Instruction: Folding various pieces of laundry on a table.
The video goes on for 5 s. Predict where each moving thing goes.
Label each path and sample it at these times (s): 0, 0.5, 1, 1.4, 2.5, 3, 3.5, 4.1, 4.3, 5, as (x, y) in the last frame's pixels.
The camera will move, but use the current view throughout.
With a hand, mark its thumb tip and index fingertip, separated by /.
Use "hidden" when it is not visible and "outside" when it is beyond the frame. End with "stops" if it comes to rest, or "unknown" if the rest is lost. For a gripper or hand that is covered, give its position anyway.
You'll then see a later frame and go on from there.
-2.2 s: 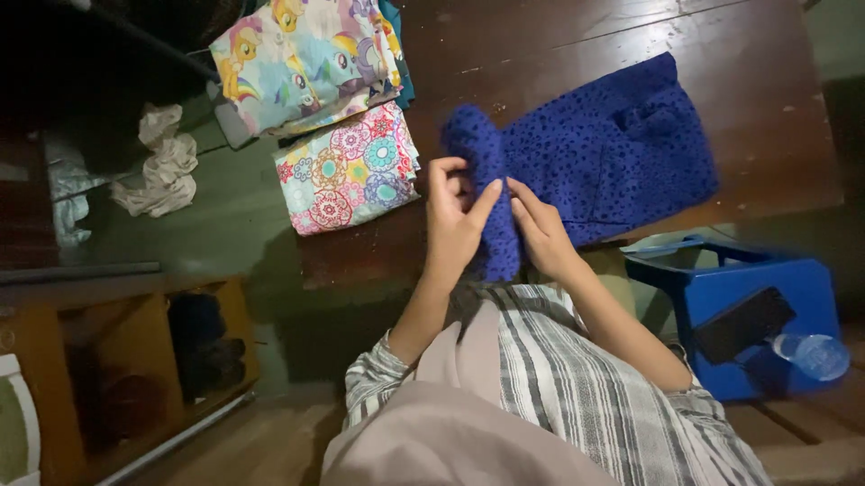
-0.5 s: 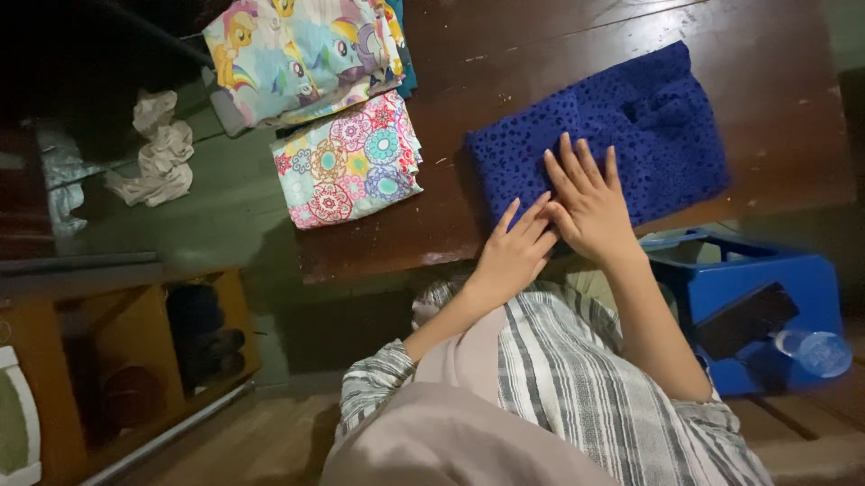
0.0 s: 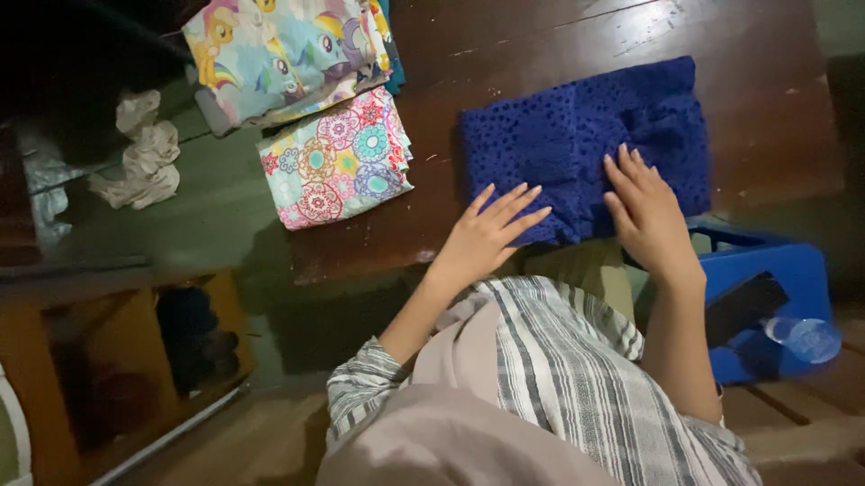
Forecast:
left hand: (519, 247)/(547, 208) (518, 241)/(538, 224) (518, 246)/(539, 228) (522, 249)/(524, 233) (521, 247)/(526, 230) (532, 251)/(535, 226) (544, 192)/(527, 136) (487, 166)/(453, 126) (471, 164)/(469, 139) (460, 161)/(450, 150)
right hand: (609, 195)/(607, 159) (577, 244)/(575, 227) (563, 241)/(565, 228) (523, 218)/(505, 176) (519, 169)/(529, 114) (537, 185)/(549, 134) stops

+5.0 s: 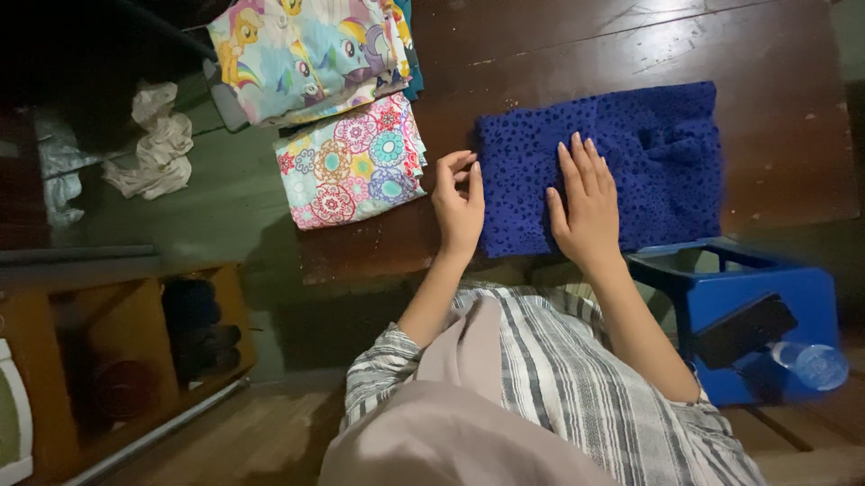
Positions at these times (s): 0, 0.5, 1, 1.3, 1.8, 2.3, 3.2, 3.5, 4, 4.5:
blue garment with black spots: (600, 170) (599, 171) (602, 172) (602, 172) (601, 172) (602, 169) (550, 183) (542, 185) (529, 188) (551, 180)
left hand: (477, 165)/(468, 153) (485, 168)/(472, 159) (511, 183)/(501, 149) (509, 180)/(499, 148) (510, 182)/(496, 146) (514, 187)/(498, 150) (472, 206)/(446, 166) (464, 208)/(459, 179) (454, 211)/(441, 176) (501, 244)/(465, 181)
right hand: (551, 192)/(563, 145) (548, 192)/(565, 142) (540, 196)/(558, 144) (541, 195)/(557, 143) (540, 196)/(556, 144) (541, 195)/(557, 143) (496, 216)/(505, 165) (495, 223)/(510, 169) (493, 238)/(500, 185) (530, 223)/(523, 181)

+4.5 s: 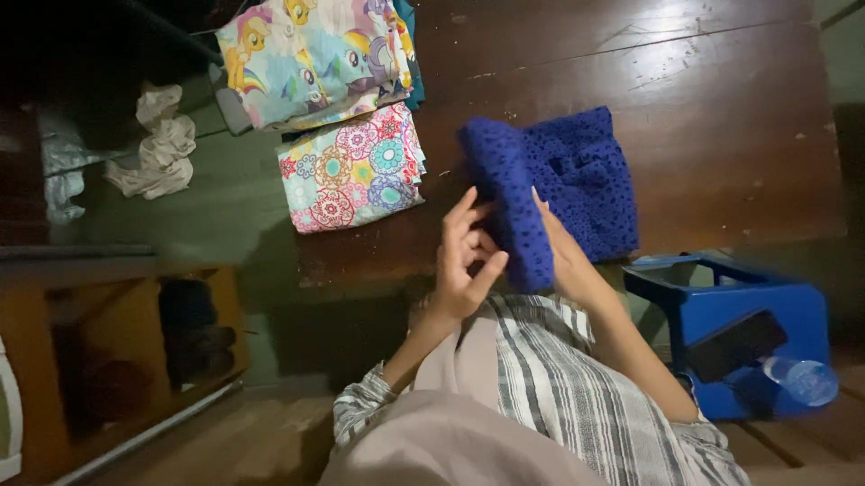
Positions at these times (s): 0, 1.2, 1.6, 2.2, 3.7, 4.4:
blue garment with black spots: (551, 193) (568, 193) (568, 191) (521, 200) (538, 201) (536, 199)
left hand: (503, 255)/(467, 192) (559, 267)/(559, 217) (561, 265)/(565, 218) (570, 262)/(563, 201) (562, 238)/(526, 168) (526, 209)/(484, 159)
right hand: (531, 234)/(524, 193) (603, 209)/(611, 176) (618, 191)/(628, 168) (556, 228)/(602, 186) (537, 209)/(548, 162) (566, 197)/(587, 151)

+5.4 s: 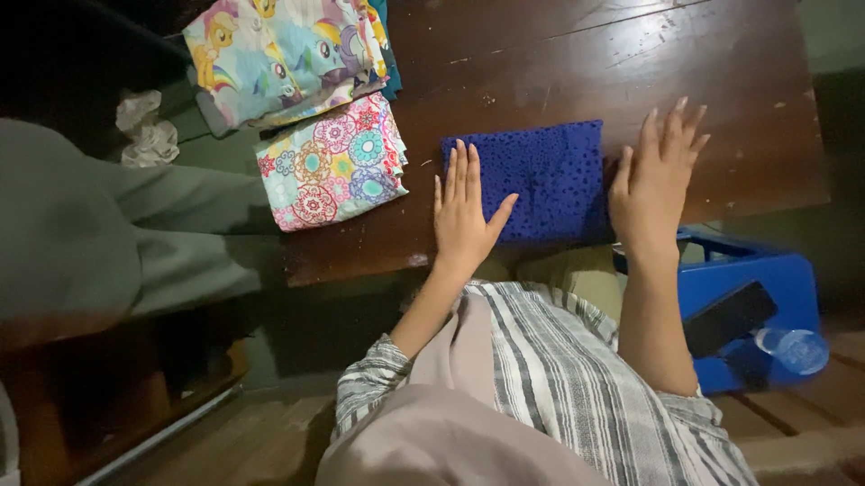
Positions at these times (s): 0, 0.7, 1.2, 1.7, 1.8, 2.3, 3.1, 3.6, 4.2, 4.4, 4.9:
blue garment with black spots: (526, 184) (522, 182) (522, 184) (523, 182) (523, 180) (519, 178) (526, 194) (536, 202) (550, 195) (569, 186) (606, 175)
left hand: (514, 197)/(468, 146) (506, 196)/(466, 147) (511, 199)/(468, 147) (505, 225)/(496, 199) (501, 236)/(503, 227) (498, 238)/(493, 224) (481, 206)/(460, 176) (487, 214)/(474, 186) (347, 185)/(309, 164) (281, 177)/(234, 169) (317, 172)/(279, 161)
right hand: (623, 151)/(650, 108) (500, 189)/(514, 133) (559, 169)/(574, 123) (575, 169)/(585, 126) (576, 170)/(587, 128) (554, 148)/(576, 95) (547, 222)/(572, 202) (561, 220)/(573, 206) (571, 211)/(579, 193) (589, 203)/(598, 187) (626, 194)/(635, 181)

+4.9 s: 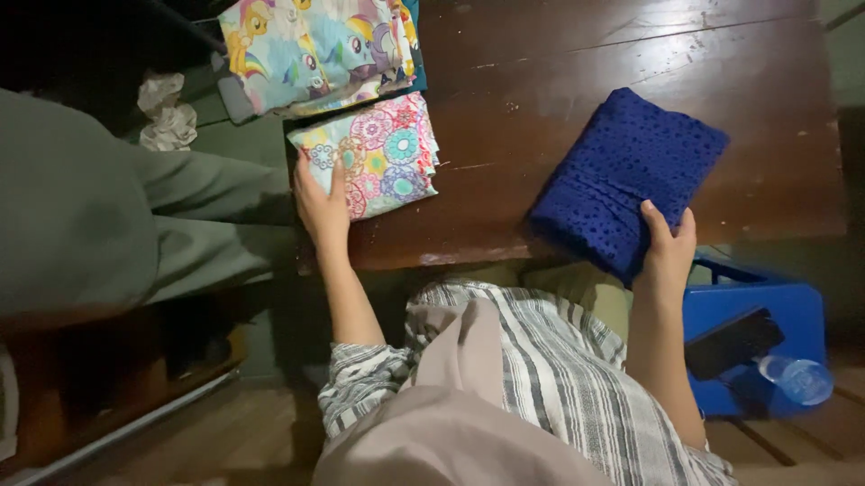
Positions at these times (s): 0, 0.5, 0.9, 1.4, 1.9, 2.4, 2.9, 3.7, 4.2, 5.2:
folded colorful floral cloth: (366, 157) (429, 177) (453, 192) (451, 192) (453, 195) (435, 184) (437, 181) (448, 197) (450, 199) (442, 202)
left hand: (338, 164)/(301, 151) (399, 181)/(360, 159) (418, 194)/(376, 168) (392, 216)/(360, 210) (397, 215)/(383, 212) (396, 220)/(360, 205) (412, 227)/(394, 213) (429, 227)/(424, 212) (418, 222)/(412, 205) (413, 221)/(383, 194)
right hand: (648, 204)/(658, 193) (659, 205)/(706, 191) (562, 216)/(601, 173) (507, 183)/(545, 141) (499, 199)/(532, 153) (486, 223)/(508, 198) (479, 206)/(500, 180) (480, 236)/(467, 209) (478, 244)/(457, 226) (682, 212)/(708, 209)

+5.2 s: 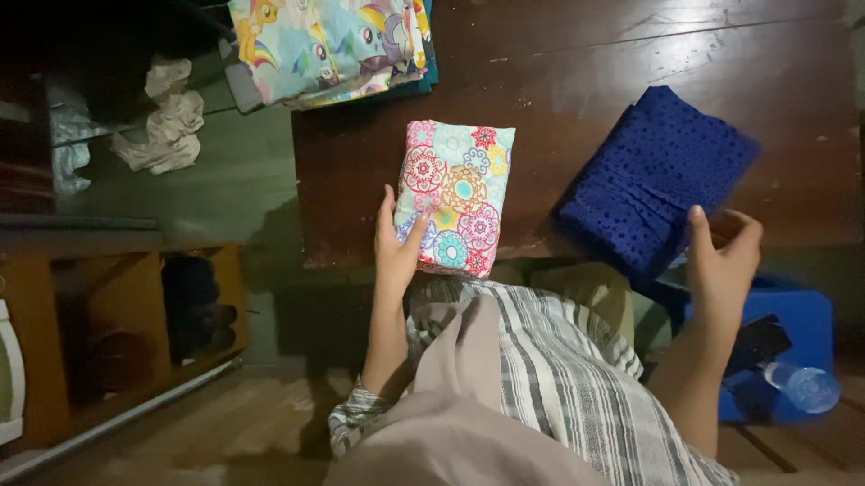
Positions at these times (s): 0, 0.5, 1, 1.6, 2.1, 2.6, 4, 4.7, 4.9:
blue garment with black spots: (657, 181) (657, 186) (615, 171) (424, 206) (454, 192) (461, 198) (400, 203) (360, 195) (347, 194)
folded colorful floral cloth: (454, 197) (454, 198) (454, 198) (504, 157) hidden hidden (431, 138) (418, 154) (407, 153)
left hand: (423, 216)/(394, 187) (420, 218)/(420, 186) (406, 250)/(418, 193) (388, 236)/(398, 214) (383, 216)/(402, 202) (414, 218)/(415, 199) (467, 225)/(439, 172) (425, 207)/(416, 154) (416, 202)/(401, 153)
right hand: (697, 216)/(724, 214) (668, 207)/(690, 193) (649, 195)/(647, 157) (470, 214)/(456, 186) (479, 202)/(489, 169) (486, 221)/(526, 168) (444, 263)/(450, 212) (467, 255)/(452, 229) (483, 238)/(469, 219)

